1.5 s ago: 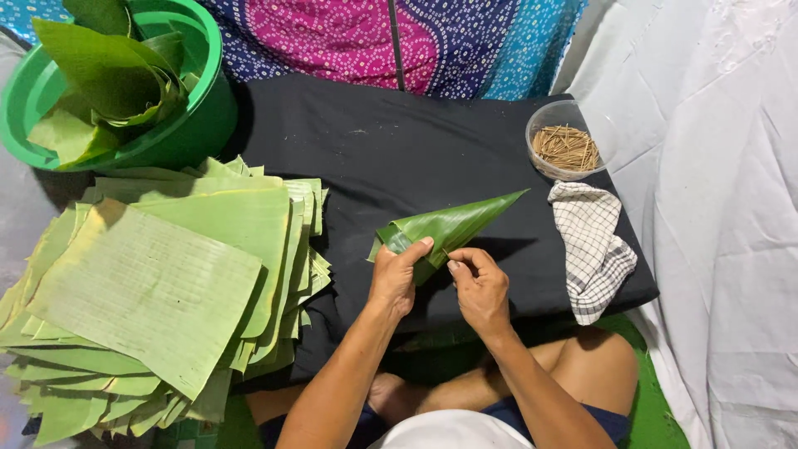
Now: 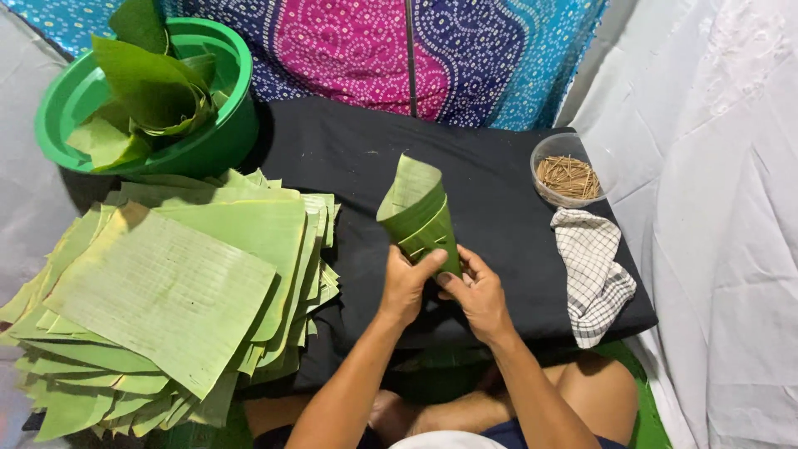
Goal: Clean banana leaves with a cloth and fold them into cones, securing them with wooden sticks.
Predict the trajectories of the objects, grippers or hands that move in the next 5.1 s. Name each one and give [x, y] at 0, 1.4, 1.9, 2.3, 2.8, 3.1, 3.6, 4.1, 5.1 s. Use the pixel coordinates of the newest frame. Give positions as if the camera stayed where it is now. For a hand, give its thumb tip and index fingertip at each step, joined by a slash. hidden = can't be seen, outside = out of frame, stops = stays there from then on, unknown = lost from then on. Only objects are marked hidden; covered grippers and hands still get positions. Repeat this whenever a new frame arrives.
green banana leaf cone: [421, 222] [456, 267] [439, 269] [447, 272] [445, 277] [441, 272] [434, 256] [442, 241] [442, 271]
left hand: [433, 249]/[415, 221] [475, 275]/[450, 242] [443, 275]/[391, 236] [444, 277]/[412, 235] [440, 284]/[421, 240] [442, 282]/[424, 237] [443, 290]/[427, 228] [447, 257]/[454, 220] [424, 257]/[439, 224]
right hand: [446, 275]/[451, 246] [448, 274]/[453, 255] [482, 287]/[475, 248] [467, 278]/[468, 263] [481, 268]/[485, 232] [485, 282]/[466, 251] [468, 297]/[462, 289] [479, 291]/[476, 257] [451, 275]/[460, 236]

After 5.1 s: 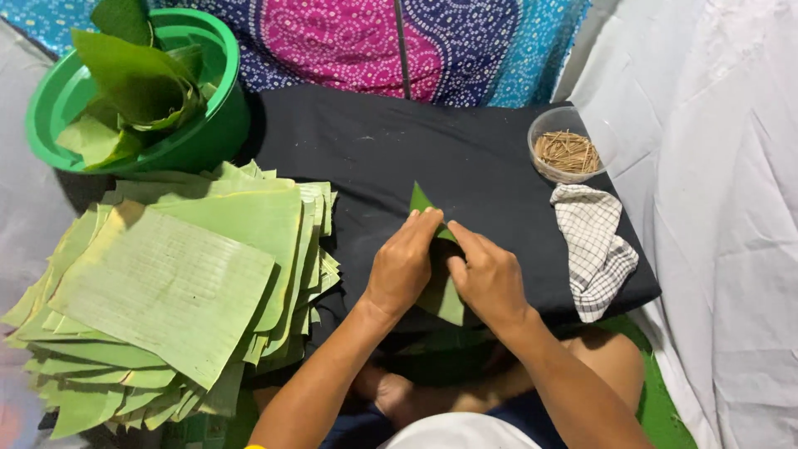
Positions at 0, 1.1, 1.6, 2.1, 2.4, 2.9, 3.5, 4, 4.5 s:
green banana leaf cone: [439, 256] [419, 224] [416, 218] [382, 210] [352, 197] [223, 142] outside [13, 68] [66, 119]
left hand: [420, 243]/[434, 209] [393, 218]/[407, 215] [410, 228]/[398, 198] [396, 233]/[399, 225] [342, 241]/[351, 217] [224, 214]/[193, 177] outside outside [69, 145]/[4, 117]
right hand: [448, 259]/[455, 220] [466, 264]/[454, 213] [435, 258]/[424, 246] [419, 268]/[412, 247] [384, 257]/[376, 232] [268, 212]/[253, 184] [29, 79]/outside [66, 96]/[28, 66] [104, 137]/[37, 93]

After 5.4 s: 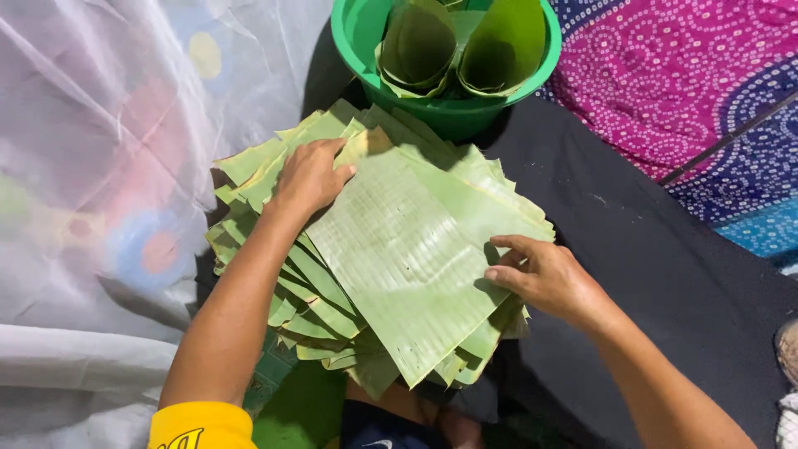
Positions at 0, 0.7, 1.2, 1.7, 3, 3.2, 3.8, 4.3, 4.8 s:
banana leaf with yellow corner: [401, 252] [411, 250] [422, 244] [441, 256] [730, 389] [719, 374] [683, 354] [643, 349] [672, 403]
left hand: [353, 170]/[343, 140] [355, 184]/[336, 154] [355, 190]/[324, 148] [331, 182]/[321, 162] outside/[638, 384] [628, 424]/[607, 356] [556, 328]/[531, 287] [527, 354]/[526, 305] [533, 342]/[546, 302]
right hand: [484, 271]/[492, 243] [517, 262]/[511, 252] [526, 268]/[535, 241] [537, 283]/[535, 265] outside outside/[703, 437] [649, 435]/[668, 411] [704, 448]/[726, 437] outside/[743, 445]

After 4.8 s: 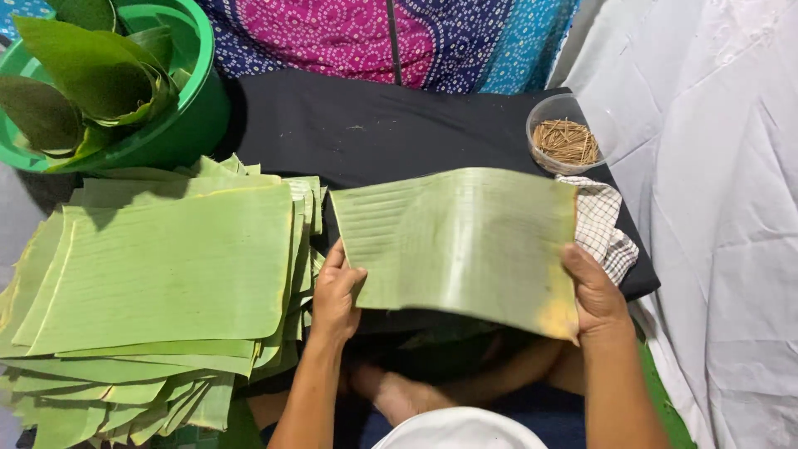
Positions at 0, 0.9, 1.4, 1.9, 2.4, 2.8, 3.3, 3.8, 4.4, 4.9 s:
banana leaf with yellow corner: [459, 247] [444, 233] [442, 236] [443, 242] [443, 242] [439, 243] [441, 237] [441, 242] [443, 247] [432, 202]
left hand: [364, 272]/[360, 232] [470, 269]/[452, 231] [443, 222]/[437, 205] [436, 218]/[454, 192] [433, 215]/[444, 200] [431, 214]/[440, 193] [419, 208]/[428, 197] [418, 220]/[425, 206] [425, 261]/[430, 236] [422, 210]/[424, 192]
right hand: [568, 248]/[541, 235] [515, 208]/[506, 196] [526, 241]/[491, 210] [497, 259]/[478, 243] [528, 248]/[502, 218] [518, 230]/[499, 213] [550, 208]/[558, 156] [508, 202]/[492, 218] [488, 249]/[490, 239] [520, 221]/[509, 201]

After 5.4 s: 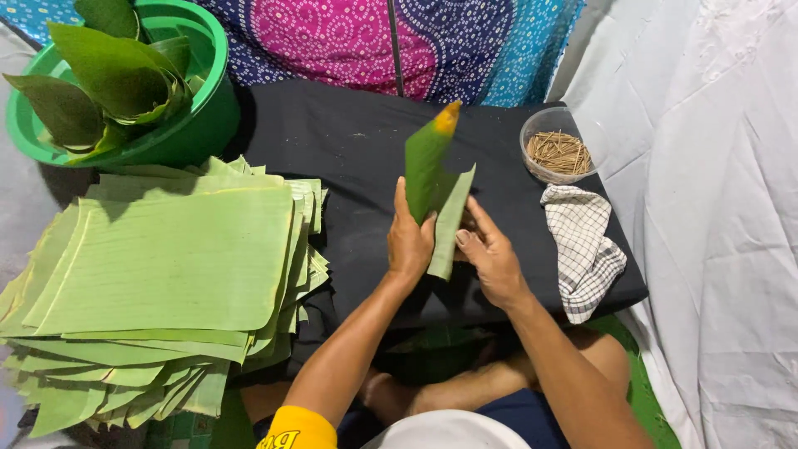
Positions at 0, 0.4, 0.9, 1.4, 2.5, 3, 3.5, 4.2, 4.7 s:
banana leaf with yellow corner: [434, 187] [442, 185] [449, 200] [431, 228] [433, 254] [435, 261] [424, 250] [419, 258] [421, 266]
left hand: [434, 212]/[394, 177] [432, 211]/[414, 183] [422, 213]/[406, 177] [431, 219]/[419, 223] [436, 236]/[438, 240] [431, 271]/[434, 260] [420, 251]/[431, 252] [408, 246]/[409, 261] [402, 283]/[415, 254]
right hand: [460, 234]/[462, 197] [462, 225]/[455, 199] [457, 237]/[466, 197] [447, 267]/[456, 206] [442, 250]/[448, 219] [463, 234]/[481, 207] [450, 242]/[441, 230] [444, 262]/[436, 249] [444, 257]/[440, 243]

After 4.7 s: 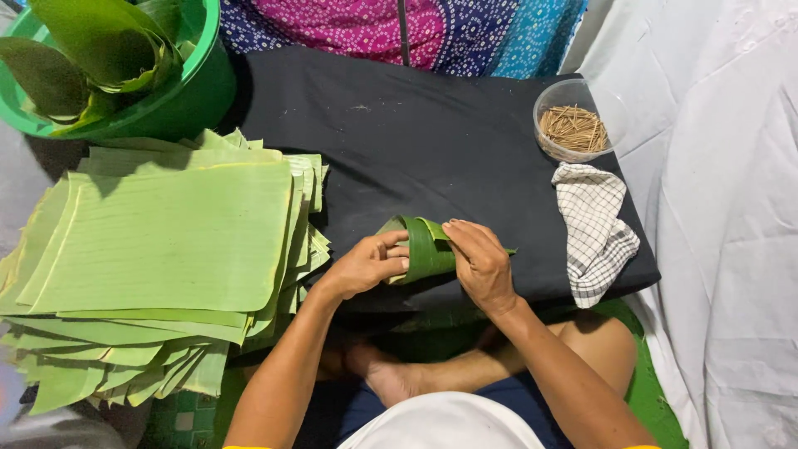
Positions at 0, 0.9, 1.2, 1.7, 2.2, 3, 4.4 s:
banana leaf with yellow corner: [426, 248] [427, 248] [428, 249] [430, 254] [426, 240] [418, 230] [427, 235]
left hand: [407, 265]/[421, 236] [393, 268]/[406, 232] [411, 261]/[420, 247] [414, 238]/[428, 237] [403, 231]/[412, 227] [396, 231]/[405, 221] [405, 227]/[417, 224]
right hand: [451, 239]/[446, 225] [457, 234]/[452, 221] [462, 232]/[455, 219] [458, 241]/[449, 226] [445, 256]/[432, 242] [474, 230]/[484, 208] [483, 242]/[476, 227]

